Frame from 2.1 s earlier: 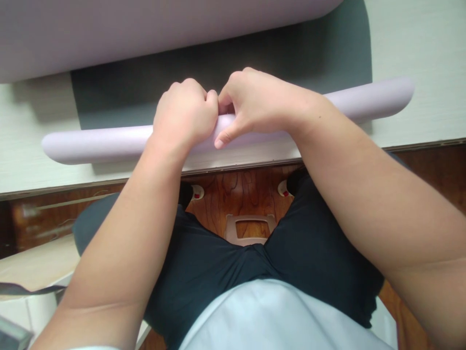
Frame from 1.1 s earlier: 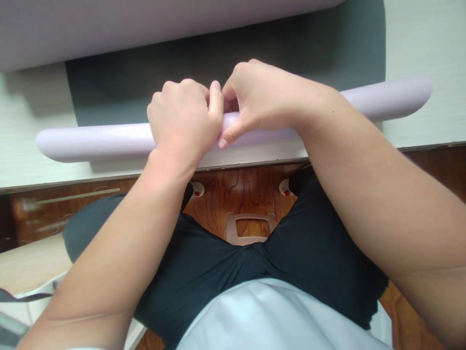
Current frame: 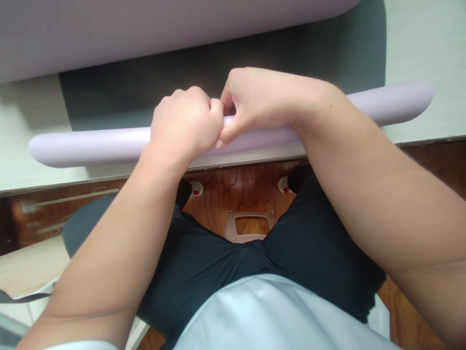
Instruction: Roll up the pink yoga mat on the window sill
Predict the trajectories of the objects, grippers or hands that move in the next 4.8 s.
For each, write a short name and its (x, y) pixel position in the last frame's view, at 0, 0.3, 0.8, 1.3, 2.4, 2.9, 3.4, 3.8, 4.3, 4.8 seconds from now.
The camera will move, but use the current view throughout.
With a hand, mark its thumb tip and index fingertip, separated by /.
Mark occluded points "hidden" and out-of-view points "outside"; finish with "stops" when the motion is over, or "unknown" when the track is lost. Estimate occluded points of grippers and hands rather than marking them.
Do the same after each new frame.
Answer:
pink yoga mat with dark gray underside: (222, 60) (220, 59) (222, 61) (222, 63) (215, 58) (210, 49) (202, 53) (195, 50) (197, 47) (201, 38)
left hand: (214, 104)/(210, 118) (213, 104)/(213, 117) (213, 107)/(210, 120) (214, 106)/(213, 117) (218, 85)/(219, 105) (220, 79)/(223, 95) (222, 88)/(224, 108) (217, 90)/(223, 108) (214, 79)/(215, 98) (214, 89)/(214, 106)
right hand: (219, 150)/(237, 132) (218, 147)/(235, 131) (217, 150)/(238, 135) (216, 150)/(235, 133) (222, 135)/(236, 123) (219, 144)/(235, 109) (219, 147)/(227, 110) (228, 135)/(223, 109) (226, 123)/(227, 111) (225, 112)/(230, 114)

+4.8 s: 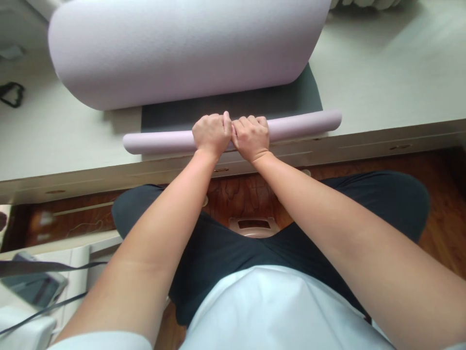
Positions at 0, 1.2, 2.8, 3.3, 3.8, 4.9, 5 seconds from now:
left hand: (227, 116)/(225, 126) (227, 106)/(217, 124) unknown
right hand: (233, 128)/(235, 131) (232, 115)/(232, 121) (227, 109)/(232, 114) unknown

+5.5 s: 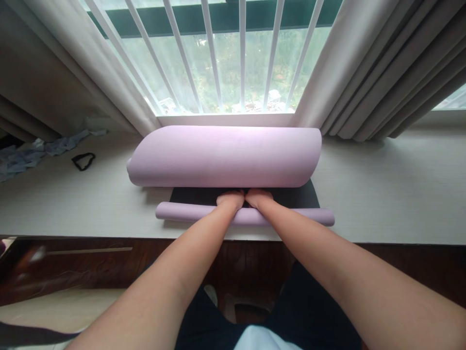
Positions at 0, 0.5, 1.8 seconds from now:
right hand: (241, 190)/(247, 202) (241, 192)/(248, 207) (244, 205)/(246, 210)

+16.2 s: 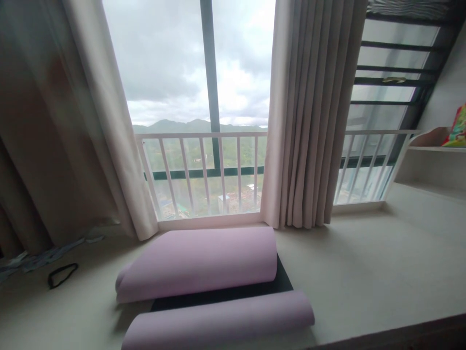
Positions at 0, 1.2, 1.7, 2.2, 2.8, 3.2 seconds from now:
pink yoga mat with dark gray underside: (211, 287) (211, 287) (211, 287) (211, 287) (223, 293) (225, 314)

